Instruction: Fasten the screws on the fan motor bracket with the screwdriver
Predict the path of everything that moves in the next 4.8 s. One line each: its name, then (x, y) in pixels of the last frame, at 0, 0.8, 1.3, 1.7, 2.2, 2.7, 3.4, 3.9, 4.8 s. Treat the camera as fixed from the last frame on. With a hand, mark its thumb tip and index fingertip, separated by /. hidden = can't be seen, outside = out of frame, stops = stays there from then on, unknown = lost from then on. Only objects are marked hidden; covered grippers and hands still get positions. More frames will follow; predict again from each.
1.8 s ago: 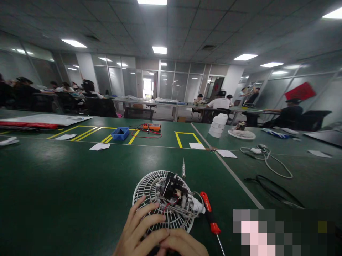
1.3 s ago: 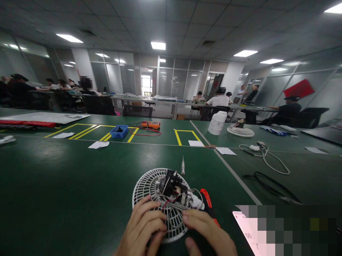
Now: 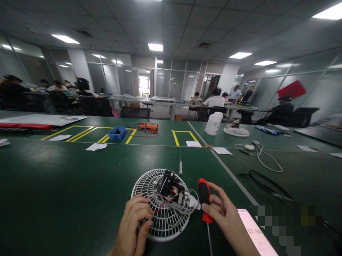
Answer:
red and black screwdriver: (206, 213) (201, 206) (200, 208) (200, 208) (202, 209) (204, 213) (203, 212) (203, 208) (215, 204)
small dark screw: hidden (157, 224) (160, 226) (159, 227) (160, 229) (159, 233) (160, 234) hidden hidden
left hand: (147, 219)/(152, 218) (151, 220)/(153, 223) (154, 223)/(156, 224) (154, 225)/(156, 227) (155, 227)/(156, 229) (155, 230)/(156, 233) (157, 231)/(157, 234) (158, 230)/(165, 231) (178, 212)/(184, 212)
right hand: (203, 200)/(205, 184) (206, 197)/(210, 192) (206, 199)/(211, 191) (207, 200)/(211, 192) (210, 202)/(213, 191) (212, 206)/(216, 189) (212, 205)/(214, 190) (207, 195)/(211, 198) (216, 190)/(222, 198)

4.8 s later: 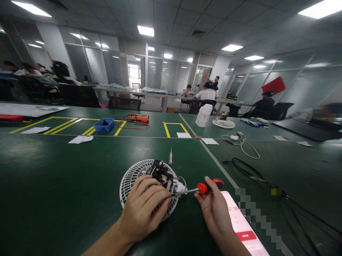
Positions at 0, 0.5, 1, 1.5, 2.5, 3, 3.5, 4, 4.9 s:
red and black screwdriver: (201, 188) (202, 185) (204, 183) (198, 184) (196, 184) stops
white fan grille with motor: (151, 188) (152, 189) (151, 190) (145, 196) stops
left hand: (166, 197)/(171, 196) (165, 188)/(163, 169) (156, 187)/(145, 164) (148, 197)/(137, 174) (147, 197)/(133, 174) (142, 194)/(130, 172) (140, 194)/(130, 173) (140, 194)/(135, 175) (141, 194)/(134, 175)
right hand: (202, 175)/(207, 182) (209, 178)/(212, 181) (212, 178)/(215, 183) (206, 179)/(211, 183) (203, 178)/(207, 181) (208, 181)/(209, 180) (208, 178)/(208, 178) (205, 180)/(209, 180) (206, 179)/(208, 182)

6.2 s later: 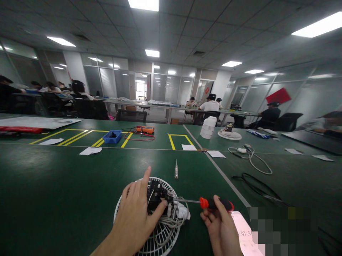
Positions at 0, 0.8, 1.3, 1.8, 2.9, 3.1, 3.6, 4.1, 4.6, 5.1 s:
white fan grille with motor: (150, 213) (148, 214) (147, 219) (146, 220) (145, 222) (146, 221) (145, 221) (145, 220) (145, 220) (143, 222)
left hand: (161, 197)/(148, 167) (161, 200)/(155, 172) (159, 204)/(149, 178) (158, 206)/(146, 181) (155, 205)/(148, 182) (155, 205)/(147, 182) (156, 205)/(147, 182) (156, 205)/(144, 182) (159, 207)/(148, 183) (161, 206)/(155, 190)
right hand: (213, 196)/(216, 198) (211, 196)/(213, 194) (211, 200)/(210, 195) (207, 195)/(208, 201) (207, 198)/(212, 208) (208, 196)/(213, 210) (209, 199)/(210, 198) (210, 197)/(209, 192) (210, 196)/(209, 190) (209, 194)/(207, 190)

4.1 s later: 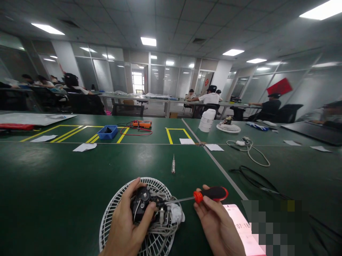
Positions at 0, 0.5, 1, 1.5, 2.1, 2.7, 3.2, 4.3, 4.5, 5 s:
left hand: (151, 201)/(138, 178) (154, 203)/(142, 179) (156, 202)/(150, 187) (154, 201)/(149, 186) (153, 203)/(144, 186) (152, 202)/(147, 182) (152, 204)/(148, 185) (162, 212)/(156, 195) (157, 207)/(151, 188) (154, 203)/(145, 180)

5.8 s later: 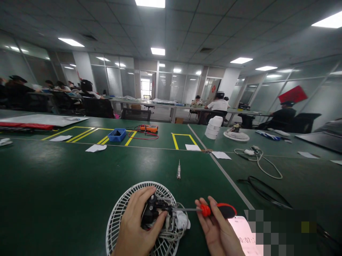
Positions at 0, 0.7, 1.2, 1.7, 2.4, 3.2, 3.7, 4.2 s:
left hand: (159, 208)/(155, 189) (159, 207)/(150, 186) stops
right hand: (212, 199)/(210, 197) (211, 199)/(211, 197) (211, 197)/(212, 192) (211, 200)/(211, 194) (214, 202)/(216, 197) (216, 208)/(218, 195) (216, 211)/(218, 196) (212, 206)/(215, 195)

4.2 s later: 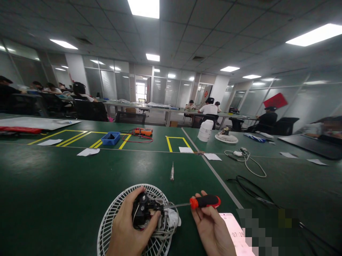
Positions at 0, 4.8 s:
red and black screwdriver: (193, 203) (197, 226)
right hand: (201, 203)/(205, 194) outside/(143, 231)

